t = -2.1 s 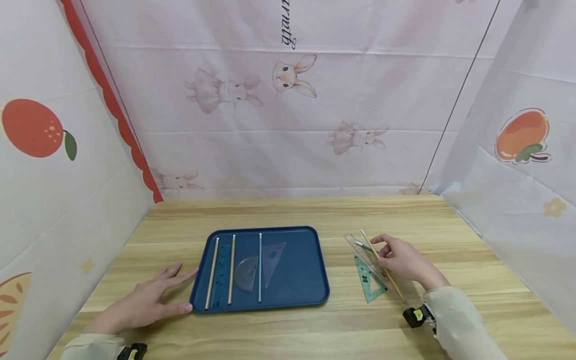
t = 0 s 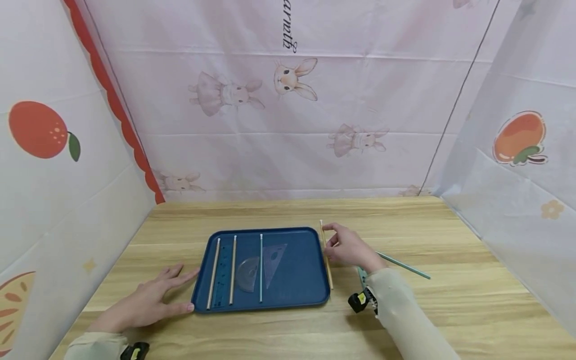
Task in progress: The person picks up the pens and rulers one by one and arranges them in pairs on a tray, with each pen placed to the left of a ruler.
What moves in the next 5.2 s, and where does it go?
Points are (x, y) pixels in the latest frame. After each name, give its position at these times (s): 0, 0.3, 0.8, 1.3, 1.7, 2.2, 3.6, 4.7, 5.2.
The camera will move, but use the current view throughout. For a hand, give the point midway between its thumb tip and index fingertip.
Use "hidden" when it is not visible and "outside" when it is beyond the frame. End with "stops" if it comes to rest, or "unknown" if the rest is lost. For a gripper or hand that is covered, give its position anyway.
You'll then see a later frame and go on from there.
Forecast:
yellow pencil: (327, 255) (320, 256) (314, 257) (304, 258) (297, 262) (292, 263) stops
right hand: (319, 239) (313, 240) (307, 241) (297, 243) (288, 247) (284, 250) (282, 251) (288, 252) (304, 255)

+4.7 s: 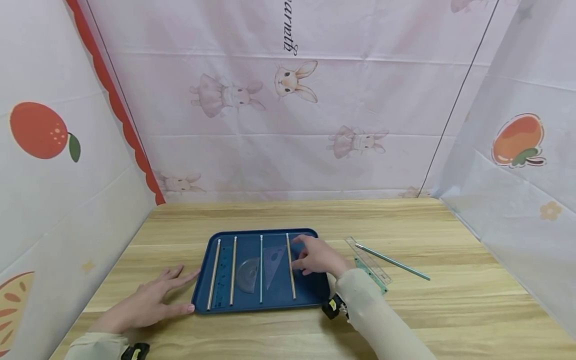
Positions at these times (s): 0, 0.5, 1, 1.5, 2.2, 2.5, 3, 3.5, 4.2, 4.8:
green triangle ruler: (373, 278) (373, 278) (373, 278) (373, 278) (373, 278) (365, 277) (365, 278) (361, 278) (355, 279) (353, 279)
right hand: (288, 253) (304, 256) (322, 262) (340, 267) (357, 273) (362, 275) (362, 281) (357, 281) (349, 271) (349, 269)

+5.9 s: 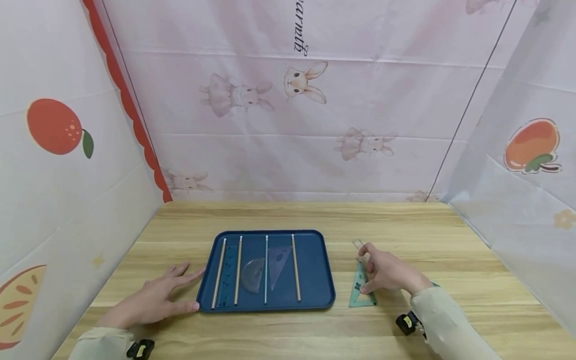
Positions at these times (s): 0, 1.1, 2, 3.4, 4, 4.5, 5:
green triangle ruler: (361, 288) (364, 282) (362, 274) (353, 263) (342, 259) (329, 259) (314, 261)
right hand: (356, 273) (355, 265) (358, 260) (348, 247) (336, 242) (323, 243) (310, 244)

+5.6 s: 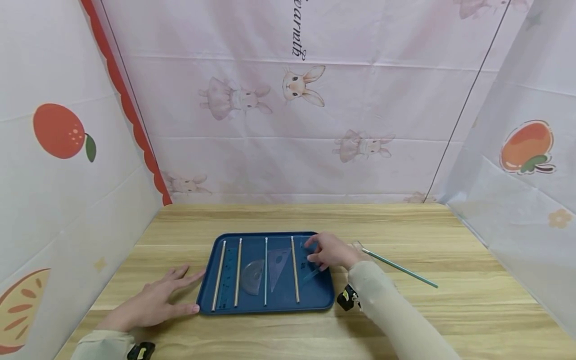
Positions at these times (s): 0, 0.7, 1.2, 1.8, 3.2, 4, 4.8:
right hand: (302, 253) (297, 255) (297, 255) (297, 255) (346, 244) (375, 249) (386, 262)

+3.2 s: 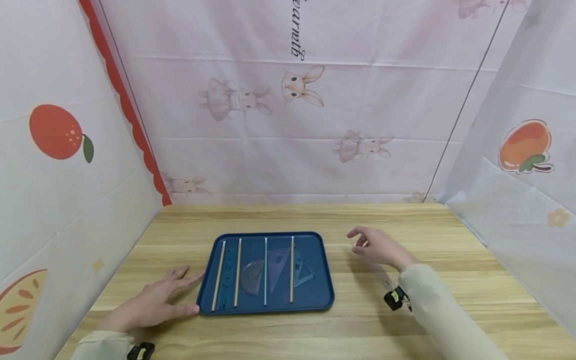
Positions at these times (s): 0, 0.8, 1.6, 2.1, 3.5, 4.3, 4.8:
teal pencil: (400, 268) (400, 268) (400, 268) (399, 268) (398, 266) (377, 256) (365, 255)
right hand: (346, 244) (375, 249) (386, 262) (388, 264) (385, 255) (366, 245) (355, 241)

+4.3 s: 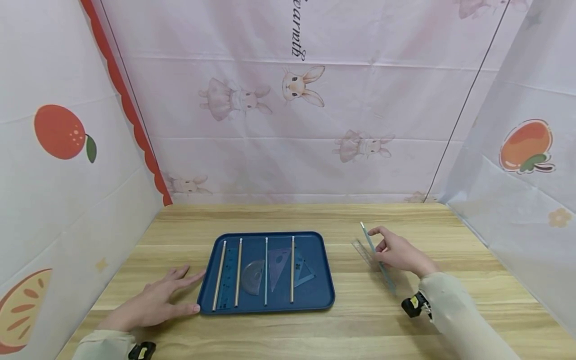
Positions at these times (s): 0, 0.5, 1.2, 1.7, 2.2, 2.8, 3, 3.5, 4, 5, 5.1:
teal pencil: (377, 256) (366, 254) (341, 259) (325, 264) (310, 270) stops
right hand: (366, 245) (356, 241) (333, 245) (318, 249) (302, 256) (299, 258) (300, 259) (299, 259) (300, 258) (333, 243) (337, 242)

